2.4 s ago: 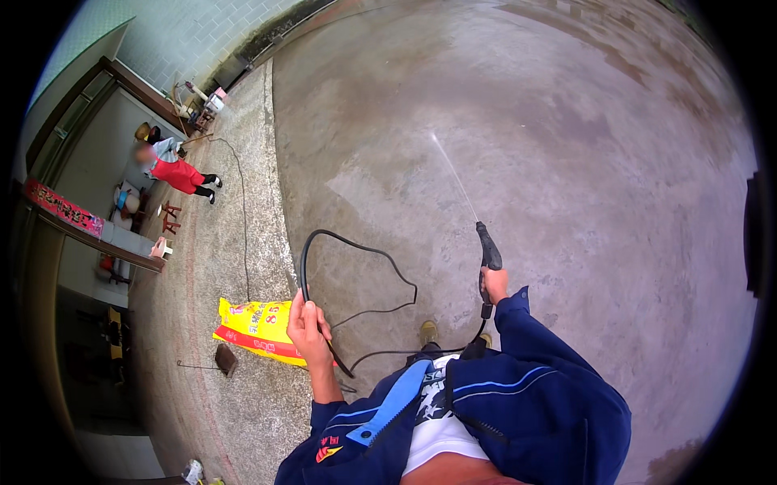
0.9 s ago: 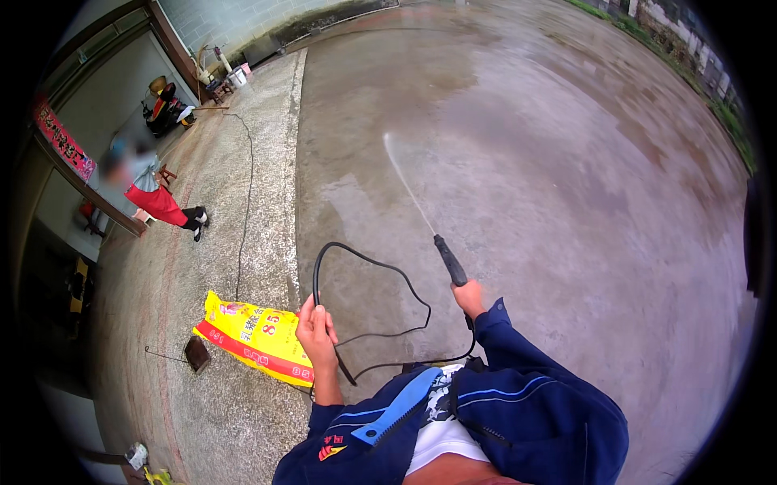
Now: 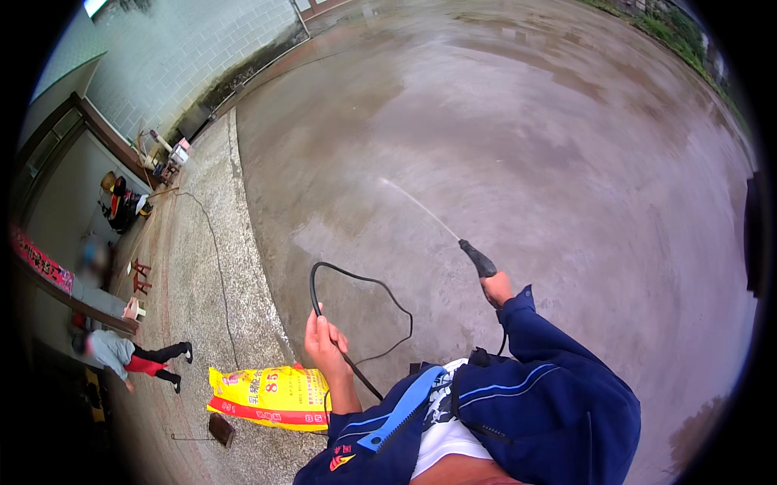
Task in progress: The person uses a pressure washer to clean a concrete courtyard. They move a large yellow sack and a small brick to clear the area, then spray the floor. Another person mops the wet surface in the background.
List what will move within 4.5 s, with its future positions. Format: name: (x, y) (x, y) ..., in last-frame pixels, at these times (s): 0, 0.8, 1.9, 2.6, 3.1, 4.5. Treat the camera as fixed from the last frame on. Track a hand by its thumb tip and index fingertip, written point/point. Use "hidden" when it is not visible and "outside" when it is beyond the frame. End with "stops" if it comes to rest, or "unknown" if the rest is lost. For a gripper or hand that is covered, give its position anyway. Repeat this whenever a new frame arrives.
black pressure washer spray gun: (483, 263) (598, 276) (576, 240) (542, 223) (530, 214) (459, 181)
black pressure washer hose: (318, 310) (477, 246) (460, 229) (440, 213) (439, 213) (361, 212)
left hand: (318, 320)/(320, 307) (479, 241)/(482, 239) (462, 219)/(459, 224) (443, 204)/(440, 208) (443, 202)/(441, 206) (366, 204)/(366, 208)
right hand: (481, 278)/(485, 286) (593, 287)/(595, 294) (575, 255)/(577, 261) (544, 235)/(547, 242) (534, 226)/(537, 233) (462, 192)/(466, 197)

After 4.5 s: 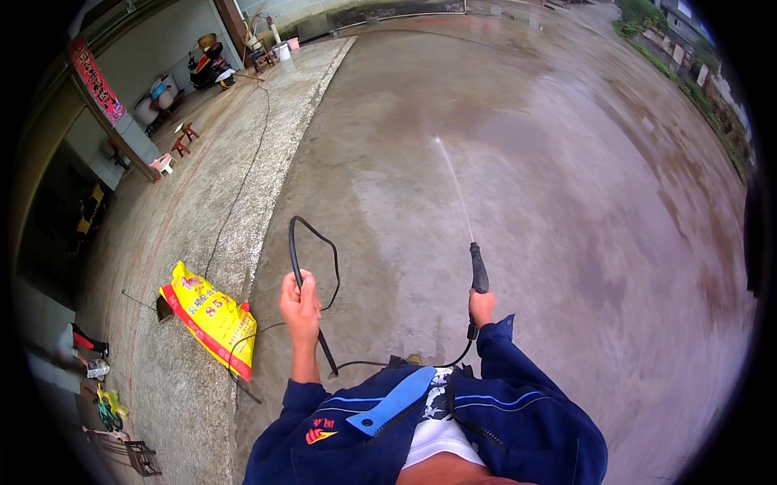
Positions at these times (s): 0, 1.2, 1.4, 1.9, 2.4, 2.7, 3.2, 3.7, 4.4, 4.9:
black pressure washer spray gun: (480, 275) (421, 251) (419, 250) (437, 252) (462, 249) (455, 256) (457, 261) (484, 284) (500, 306) (556, 361)
black pressure washer hose: (299, 281) (269, 266) (263, 270) (288, 265) (296, 255) (290, 261) (301, 256) (332, 255) (377, 291) (453, 327)
left hand: (310, 277)/(310, 279) (277, 264)/(276, 263) (273, 267)/(273, 266) (296, 258)/(296, 257) (299, 256)/(300, 255) (299, 260)/(299, 258) (309, 255)/(308, 254) (341, 255)/(339, 254) (388, 291)/(381, 289) (467, 322)/(463, 322)
right hand: (472, 290)/(474, 295) (419, 266)/(423, 273) (417, 264)/(421, 271) (433, 264)/(435, 271) (450, 262)/(452, 269) (450, 273)/(450, 279) (455, 277)/(456, 284) (477, 302)/(475, 309) (494, 322)/(492, 329) (539, 370)/(535, 378)

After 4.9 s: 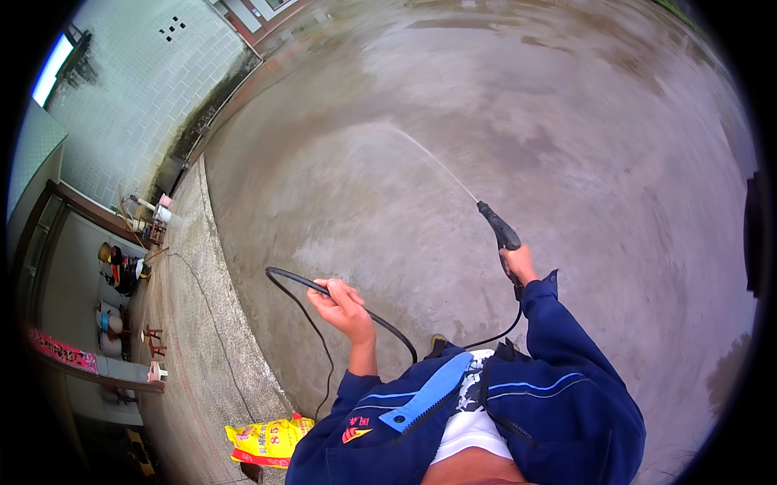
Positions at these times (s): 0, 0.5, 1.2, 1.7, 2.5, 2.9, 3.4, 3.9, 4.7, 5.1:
black pressure washer spray gun: (505, 233) (614, 296) (587, 287) (576, 279) (663, 329) (674, 294) (667, 261) (644, 198) (636, 178) (666, 200)
black pressure washer hose: (328, 291) (412, 275) (448, 273) (420, 282) (475, 264) (562, 265) (587, 254) (590, 206) (580, 236) (631, 207)
left hand: (332, 279)/(333, 282) (404, 259)/(409, 266) (450, 253)/(442, 236) (418, 262)/(413, 245) (464, 250)/(473, 236) (559, 249)/(560, 231) (586, 230)/(585, 222) (593, 187)/(585, 185) (575, 210)/(563, 204) (630, 186)/(616, 176)
right hand: (499, 253)/(503, 261) (605, 310)/(609, 316) (584, 303)/(586, 311) (575, 297)/(578, 305) (655, 346)/(657, 352) (671, 308)/(674, 314) (667, 276)/(669, 281) (647, 213)/(652, 219) (637, 193)/(641, 197) (667, 214)/(671, 218)

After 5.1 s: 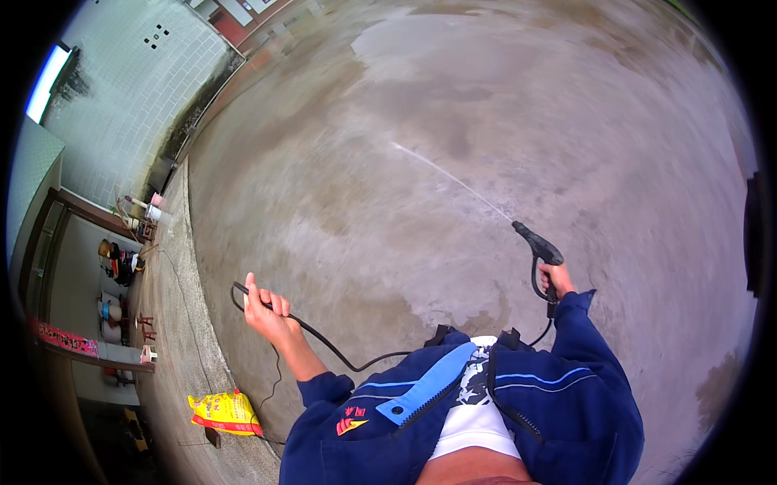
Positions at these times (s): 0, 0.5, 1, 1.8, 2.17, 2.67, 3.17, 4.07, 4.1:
black pressure washer spray gun: (543, 249) (605, 270) (599, 249) (547, 152) (531, 152) (547, 143) (602, 149) (575, 121) (576, 119)
black pressure washer hose: (265, 303) (323, 275) (351, 275) (358, 211) (310, 210) (318, 219) (376, 178) (408, 162) (407, 164)
left hand: (250, 288)/(251, 275) (305, 257)/(306, 243) (343, 255)/(346, 261) (348, 203)/(349, 198) (297, 203)/(295, 197) (302, 214)/(298, 206) (356, 166)/(359, 168) (389, 153)/(390, 153) (388, 155)/(388, 155)
right hand: (540, 267)/(545, 274) (604, 286)/(607, 292) (596, 260)/(599, 269) (547, 161)/(553, 169) (530, 158)/(535, 168) (545, 145)/(547, 155) (601, 151)/(603, 161) (578, 125)/(582, 133) (579, 124)/(583, 132)

